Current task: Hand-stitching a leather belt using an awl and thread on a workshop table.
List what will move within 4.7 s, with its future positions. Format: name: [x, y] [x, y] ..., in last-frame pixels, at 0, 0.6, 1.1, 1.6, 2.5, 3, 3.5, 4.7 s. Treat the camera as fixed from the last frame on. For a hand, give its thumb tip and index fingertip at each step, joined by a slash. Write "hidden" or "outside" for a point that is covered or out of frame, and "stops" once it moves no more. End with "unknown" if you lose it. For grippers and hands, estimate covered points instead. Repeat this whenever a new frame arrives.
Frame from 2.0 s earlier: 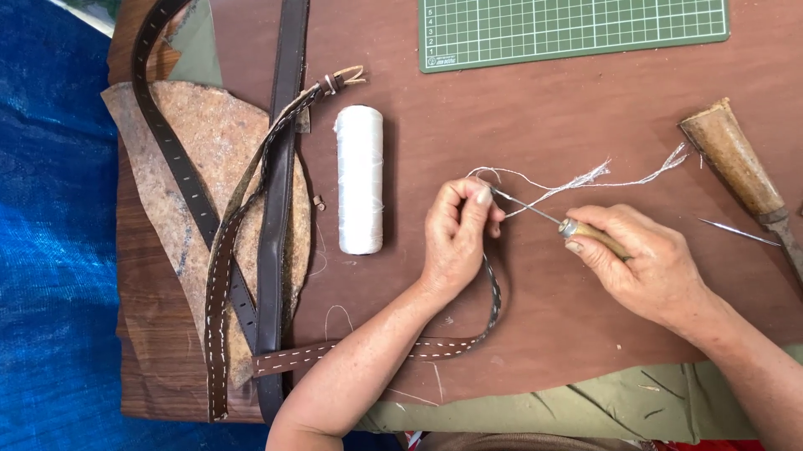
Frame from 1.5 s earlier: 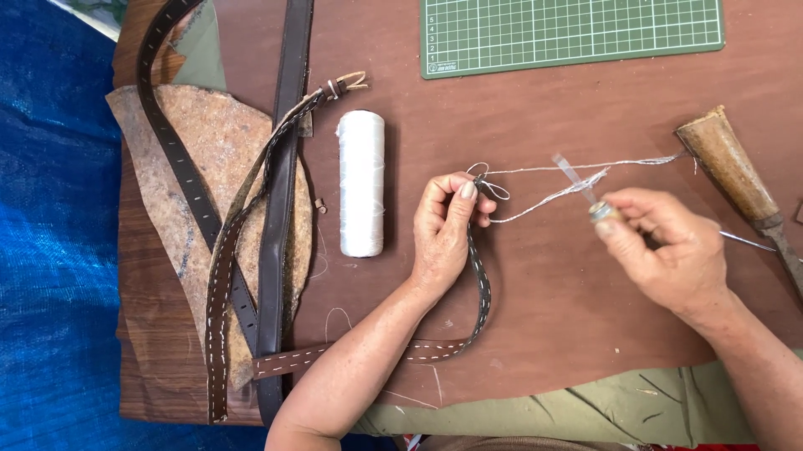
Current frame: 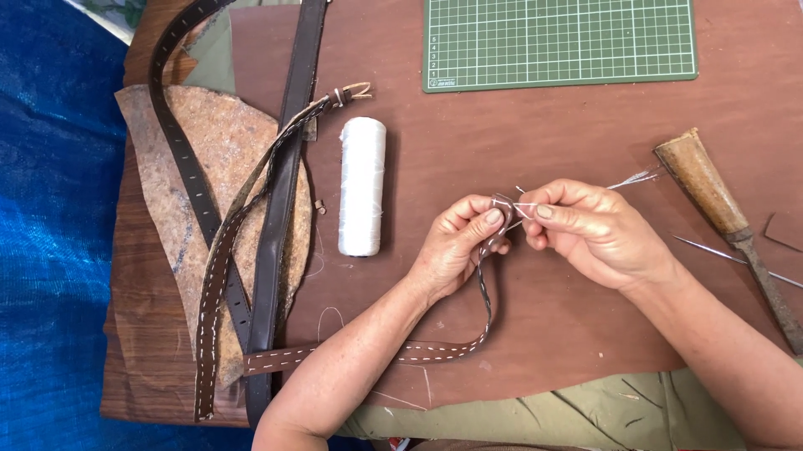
brown leather strap with white stitching: [462, 350] [462, 347] [452, 345] [456, 346] [471, 346] [472, 344] [472, 343] [446, 330]
length of white thread: [527, 207] [534, 208] [573, 184] [611, 160] [528, 190] [523, 182] [525, 184] [524, 199]
left hand: [501, 211]/[506, 205] [504, 219]/[503, 222] [486, 201]/[483, 206] [494, 208]/[498, 205] [515, 228]/[518, 216] [514, 230]/[518, 221] [508, 225]/[512, 215] [543, 269]/[554, 255]
right hand: [537, 209]/[531, 210] [573, 208]/[580, 218] unknown

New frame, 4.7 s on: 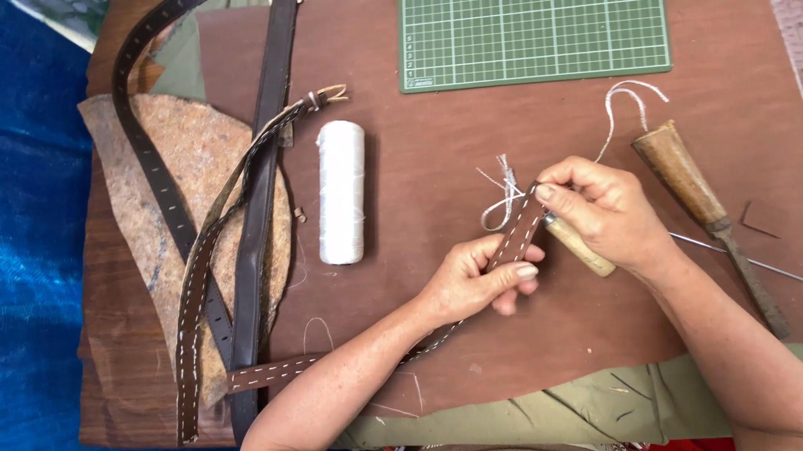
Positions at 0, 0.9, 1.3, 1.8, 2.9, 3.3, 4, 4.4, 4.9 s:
brown leather strap with white stitching: [433, 338] [551, 234] [541, 257] [508, 270] [565, 337] [573, 327] [567, 324] [551, 333] [547, 319]
length of white thread: [506, 200] [619, 143] [619, 143] [619, 143] [619, 143] [619, 143] [619, 128] [629, 133] [616, 129]
left hand: [528, 272]/[538, 256] [423, 344]/[426, 360] [411, 386]/[412, 414] [455, 382]/[471, 402] [521, 416]/[514, 440] [508, 427]/outside [492, 444]/outside [478, 446]/outside [448, 447]/outside
right hand: [540, 190]/[540, 197] [787, 51]/[774, 50] [758, 60]/[748, 59] [559, 345]/[556, 368] [618, 244]/[604, 263] [639, 217]/[632, 231] [700, 127]/[692, 130] [717, 115]/[706, 135] [724, 75]/[699, 97]

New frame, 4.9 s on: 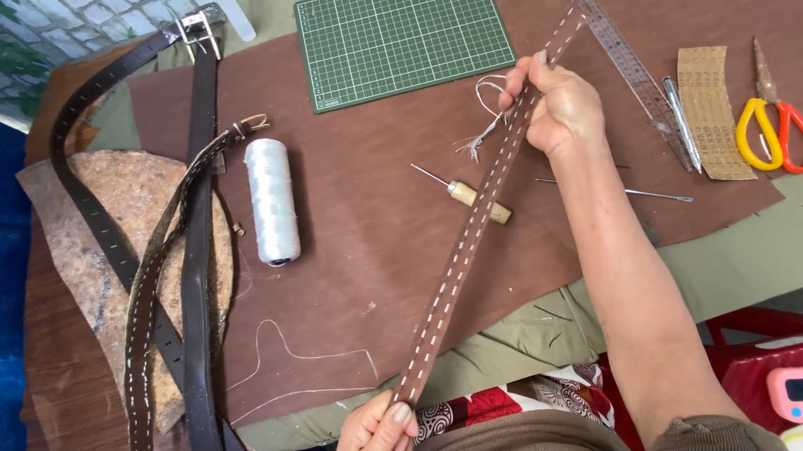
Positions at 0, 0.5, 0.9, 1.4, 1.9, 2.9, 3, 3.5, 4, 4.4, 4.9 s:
brown leather strap with white stitching: [460, 261] [364, 237] [379, 222] [412, 171] [381, 213] [414, 147] [415, 149] [411, 166] [380, 222] [388, 214] [390, 209]
awl with light wooden handle: [464, 194] [464, 194] [464, 194] [464, 194] [464, 194] [464, 194] [464, 194] [464, 194] [464, 194] [451, 193] [452, 168]
length of white thread: [486, 110] [472, 149] [483, 102] [483, 102] [475, 80] [477, 89] [478, 91] [477, 94] [442, 105] [467, 112] [454, 102]
left hand: [404, 406]/[413, 435] [263, 399]/[267, 399] [374, 179]/[361, 151] [407, 125]/[405, 122] [415, 132]/[420, 119] [417, 128]/[416, 109] [417, 127]/[416, 111] [417, 127]/[417, 118] [386, 124]/[385, 114] [380, 118]/[377, 109] [393, 122]/[387, 111]
right hand: [533, 52]/[522, 69] [441, 89]/[446, 112] [402, 161]/[411, 170] [418, 148]/[425, 141] [449, 107]/[428, 85] [436, 125]/[431, 121] [437, 127]/[431, 123] [439, 126]/[434, 124] [471, 99]/[471, 97] [452, 212]/[448, 191] [445, 152]/[432, 138]

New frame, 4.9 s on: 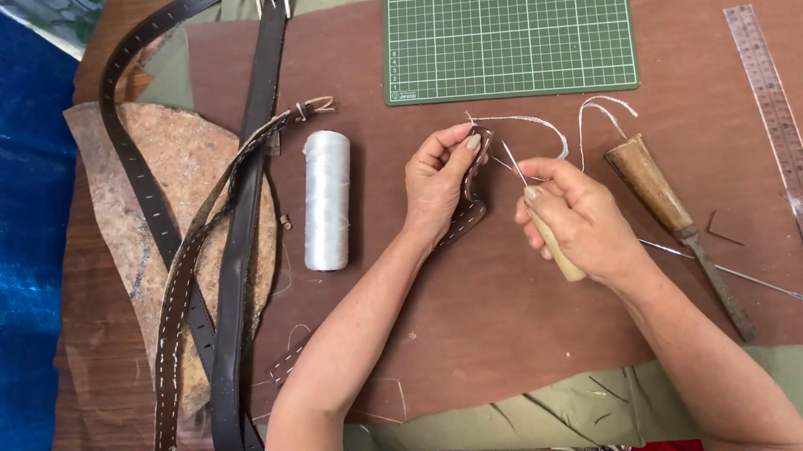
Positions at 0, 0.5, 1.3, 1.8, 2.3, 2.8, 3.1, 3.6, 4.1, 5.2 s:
brown leather strap with white stitching: [449, 234] [461, 218] [480, 200] stops
left hand: [476, 139]/[471, 123] [483, 142]/[479, 126] [490, 148]/[485, 132] [500, 155]/[495, 140] [499, 152]/[496, 138] [497, 151]/[495, 137] [501, 152]/[500, 138] stops
right hand: [533, 193]/[519, 170] [521, 184]/[515, 141] [528, 177]/[523, 140] [524, 181]/[523, 137] [524, 179]/[519, 138] stops

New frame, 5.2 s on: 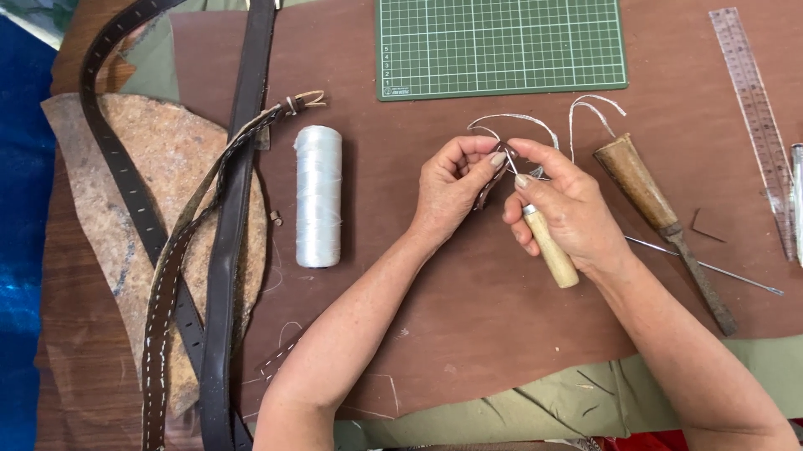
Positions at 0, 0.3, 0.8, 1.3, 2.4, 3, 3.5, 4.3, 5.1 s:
brown leather strap with white stitching: [481, 200] [483, 200] [484, 202] [487, 201] [489, 200] [459, 249] [112, 382] [355, 314] [370, 307]
awl with light wooden handle: [540, 231] [541, 230] [542, 232] [544, 234] [545, 238] [620, 197] [656, 184] [664, 184] [617, 180]
length of white thread: [545, 125] [545, 125] [548, 127] [551, 127] [552, 128] [554, 156] [144, 307] [389, 283] [392, 272]
left hand: [498, 158]/[492, 143] [502, 158]/[494, 137] [505, 158]/[497, 146] [509, 159]/[503, 149] [502, 159]/[497, 151] [504, 163]/[491, 153] [279, 350]/[289, 327] [522, 240]/[515, 233] [527, 260]/[519, 248]
right hand: [518, 180]/[511, 142] [518, 180]/[511, 143] [518, 180]/[511, 144] [520, 181]/[511, 146] [520, 184]/[508, 152] [618, 152]/[614, 93] [686, 103]/[629, 135] [696, 126]/[583, 180] [615, 173]/[554, 190]

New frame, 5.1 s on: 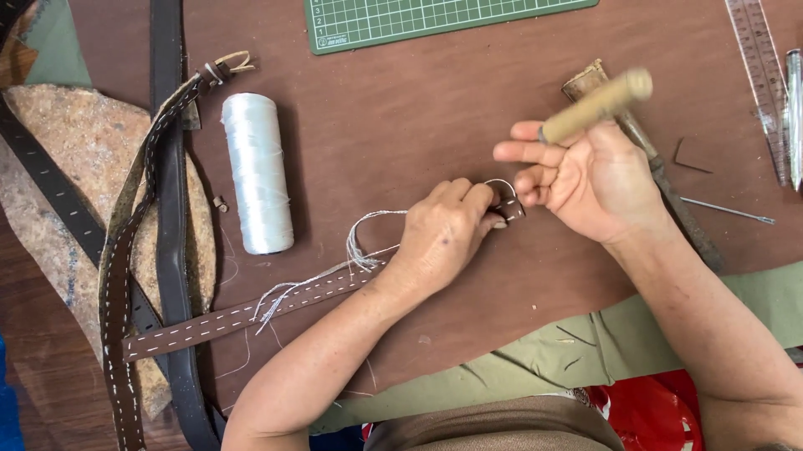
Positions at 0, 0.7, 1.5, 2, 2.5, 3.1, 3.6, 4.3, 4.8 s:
awl with light wooden handle: [583, 114] [624, 166] [601, 176] [595, 179] [588, 182] [576, 191] [560, 193] [558, 198] [539, 173]
chisel with thick wooden handle: [642, 144] [642, 144] [642, 144] [642, 144] [642, 144] [642, 144] [644, 142] outside [701, 138]
left hand: [496, 215]/[486, 203] [497, 207]/[489, 200] [495, 208]/[488, 199] [496, 207]/[487, 198] [491, 216]/[488, 199] [579, 218]/[588, 161] [571, 210]/[568, 198] [570, 211]/[570, 206] [551, 207]/[555, 170]
right hand: [581, 106]/[516, 134] [552, 174]/[539, 186] [539, 183]/[527, 197] [533, 186]/[525, 198] [524, 186]/[523, 215] [531, 202]/[528, 204] [613, 150]/[638, 111] [784, 284]/[750, 247] [660, 136]/[692, 83]

